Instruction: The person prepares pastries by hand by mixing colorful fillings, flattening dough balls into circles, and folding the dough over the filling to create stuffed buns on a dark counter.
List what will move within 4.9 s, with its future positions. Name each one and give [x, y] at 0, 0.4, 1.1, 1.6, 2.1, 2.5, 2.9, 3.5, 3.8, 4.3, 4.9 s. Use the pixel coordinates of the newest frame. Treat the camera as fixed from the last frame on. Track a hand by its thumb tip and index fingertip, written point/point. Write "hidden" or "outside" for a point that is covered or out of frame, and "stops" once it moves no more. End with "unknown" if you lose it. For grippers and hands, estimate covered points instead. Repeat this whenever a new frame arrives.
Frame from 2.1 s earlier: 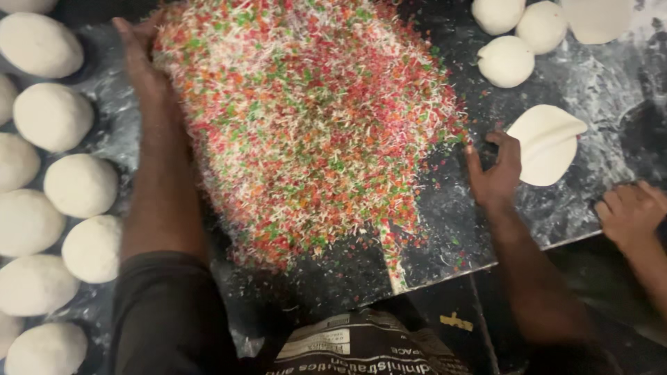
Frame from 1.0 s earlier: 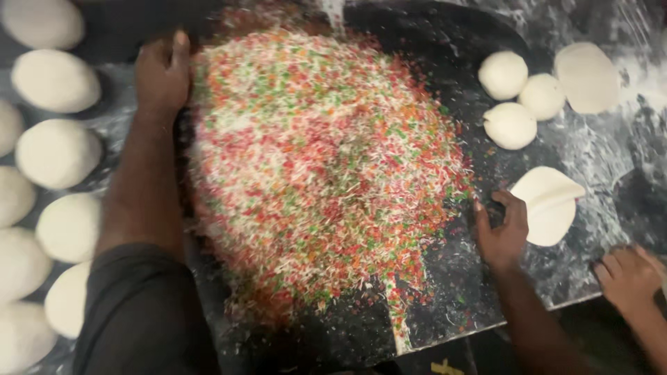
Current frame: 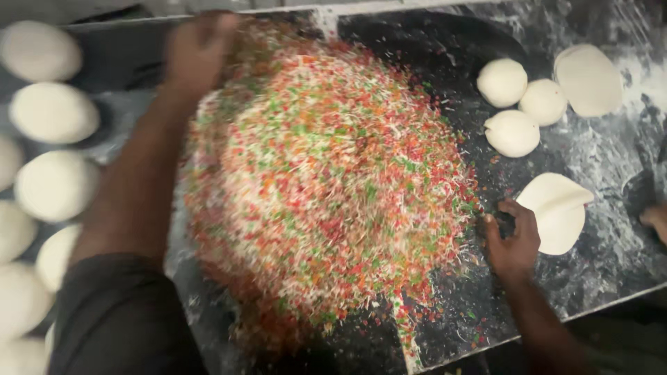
pile of colorful shredded filling: [331, 182] [340, 191] [351, 215] [339, 183] [348, 190] [370, 216] [356, 172] [362, 189] [365, 177] [364, 163] [365, 179]
left hand: [230, 26]/[229, 27] [270, 15]/[287, 31] [404, 78]/[416, 106] [166, 45]/[182, 54] [197, 38]/[280, 51] [300, 56]/[356, 46] [195, 154]/[209, 145] [331, 54]/[347, 54] [224, 149]/[232, 141] [221, 176]/[243, 145] [298, 182]/[285, 155]
right hand: [490, 216]/[505, 207] [497, 223]/[512, 209] [481, 216]/[501, 207] [485, 213]/[501, 208] [479, 213]/[496, 207] [482, 206]/[497, 203] [478, 208]/[498, 201] [483, 202]/[500, 199] [486, 197]/[501, 194] [478, 190]/[495, 188] [481, 189]/[495, 187]

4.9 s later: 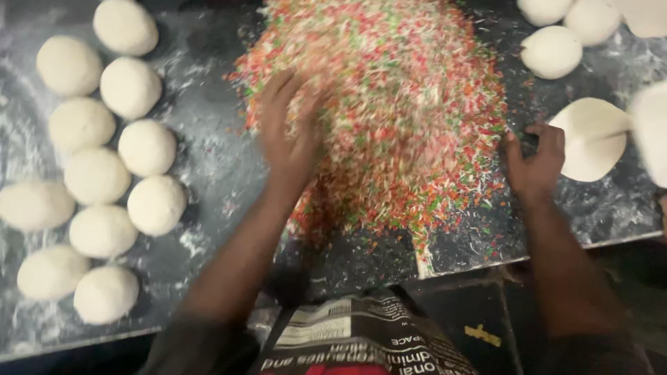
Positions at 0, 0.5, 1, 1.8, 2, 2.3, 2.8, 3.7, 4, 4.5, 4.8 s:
pile of colorful shredded filling: [375, 104] [357, 118] [377, 121] [372, 111] [368, 108] [362, 110] [371, 107] [367, 115] [361, 106] [360, 94] [365, 109]
left hand: [312, 104]/[301, 78] [313, 149]/[282, 125] [426, 28]/outside [234, 58]/[262, 42] outside [381, 8]/outside [243, 17]/[269, 16] outside outside outside outside
right hand: [512, 138]/[528, 136] [499, 141]/[513, 136] [507, 146]/[520, 143] [492, 143]/[509, 137] [490, 141]/[507, 137] [496, 141]/[511, 139] [496, 144]/[514, 139] [503, 141]/[526, 127] [499, 140]/[520, 131] [505, 139]/[520, 130] [508, 137]/[525, 125]

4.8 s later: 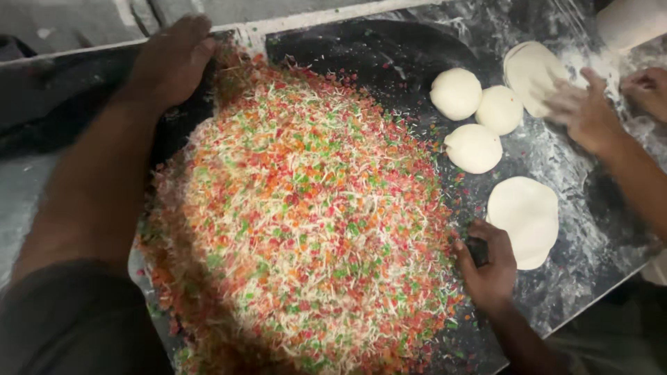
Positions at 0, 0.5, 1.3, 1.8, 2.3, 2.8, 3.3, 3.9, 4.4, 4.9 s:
pile of colorful shredded filling: [307, 224] [311, 250] [292, 226] [295, 203] [328, 212] [330, 238] [312, 230] [319, 263] [295, 277] [296, 260]
left hand: [212, 52]/[208, 26] [328, 93]/[340, 110] [128, 309]/[139, 300] outside/[86, 363] [192, 251]/[198, 208] [277, 315]/[260, 290] [289, 306]/[243, 296] outside/[389, 364] [417, 357]/[424, 327] [424, 311]/[432, 271]
right hand: [459, 242]/[472, 229] [450, 249]/[464, 239] [453, 241]/[463, 230] [438, 234]/[450, 224] [440, 233]/[454, 221] [441, 228]/[454, 220] [435, 234]/[449, 221] [431, 241]/[446, 222] [430, 234]/[439, 209] [540, 275]/[520, 269]

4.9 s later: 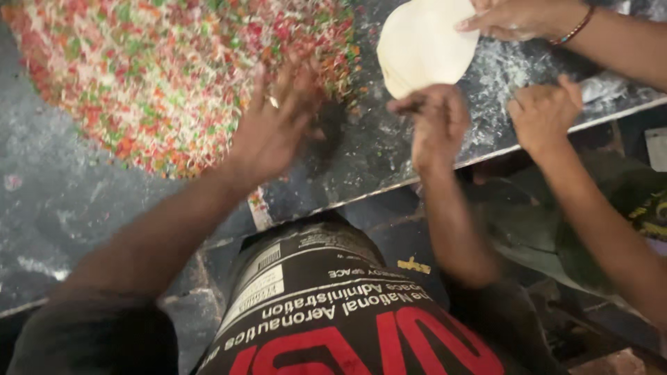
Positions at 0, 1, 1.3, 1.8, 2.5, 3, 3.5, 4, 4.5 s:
pile of colorful shredded filling: [182, 68] [215, 27] [196, 43] stops
white dough round for a stuffed bun: [427, 44] [427, 44] [445, 45] [183, 180] [210, 171] [210, 107] [248, 130] [227, 138] [279, 156]
left hand: [321, 136]/[325, 86] [291, 122]/[301, 87] [280, 149]/[277, 129] [110, 177]/[159, 135] [121, 161]/[195, 125] [126, 88]/[189, 52] [226, 96]/[254, 92] [228, 85]/[243, 81] [266, 93]/[288, 81]
right hand: [439, 96]/[425, 96] [462, 60]/[480, 51] [480, 29]/[497, 28] [227, 105]/[222, 50] [238, 49]/outside [265, 67]/[246, 25] [251, 95]/[267, 94] [243, 163]/[249, 114] [285, 141]/[281, 112]

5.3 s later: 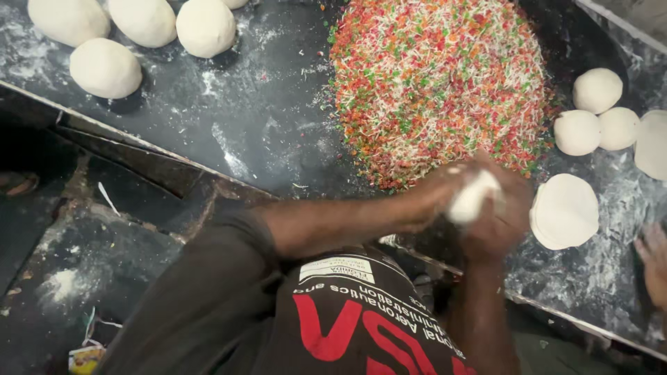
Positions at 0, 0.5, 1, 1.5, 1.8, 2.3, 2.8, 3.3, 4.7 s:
white dough round for a stuffed bun: [473, 197] [455, 205] [365, 183] [297, 147] [297, 133] [305, 163] [241, 140] hidden [202, 72]
white dough round for a stuffed bun: [565, 210] [565, 210] [565, 210] [565, 210] [565, 210] [565, 210] [565, 210] [565, 210] [348, 158]
left hand: [476, 168]/[482, 175] [465, 190]/[469, 187] [382, 154]/[392, 157] [302, 139]/[301, 123] [306, 130]/[298, 124] [302, 132]/[309, 134] [229, 135]/[237, 119] [252, 121]/[232, 108] [263, 124]/[309, 120]
right hand: [485, 188]/[489, 169] [471, 200]/[465, 177] [382, 170]/[369, 151] [305, 140]/[310, 135] [313, 171]/[293, 145] [350, 145]/[322, 143] [387, 203]/[360, 196] [515, 215]/[509, 213] [398, 147]/[436, 101]

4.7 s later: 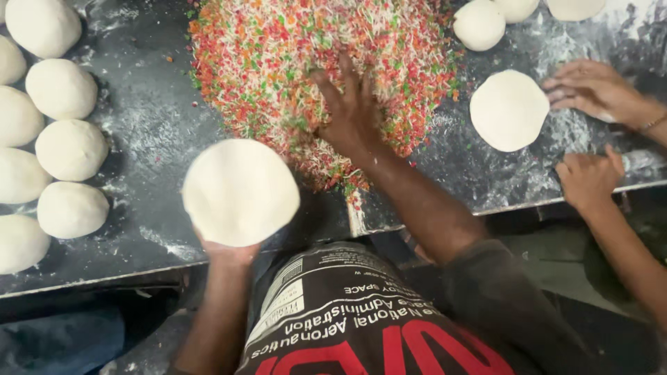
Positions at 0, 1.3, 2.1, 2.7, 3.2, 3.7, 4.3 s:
white dough round for a stuffed bun: [241, 193] [343, 135] [350, 159] [357, 144] [381, 147] [376, 160] [201, 222]
left hand: [162, 207]/[211, 169] [337, 108]/[349, 102] [338, 110]/[365, 123] [356, 108]/[377, 118] [382, 108]/[404, 114] [370, 132]/[388, 128] [241, 170]/[244, 161]
right hand: [315, 133]/[314, 72] [355, 109]/[366, 107] [351, 141]/[348, 137] [367, 114]/[359, 87] [370, 148]/[372, 112] [390, 154]/[383, 122] [228, 198]/[220, 169]

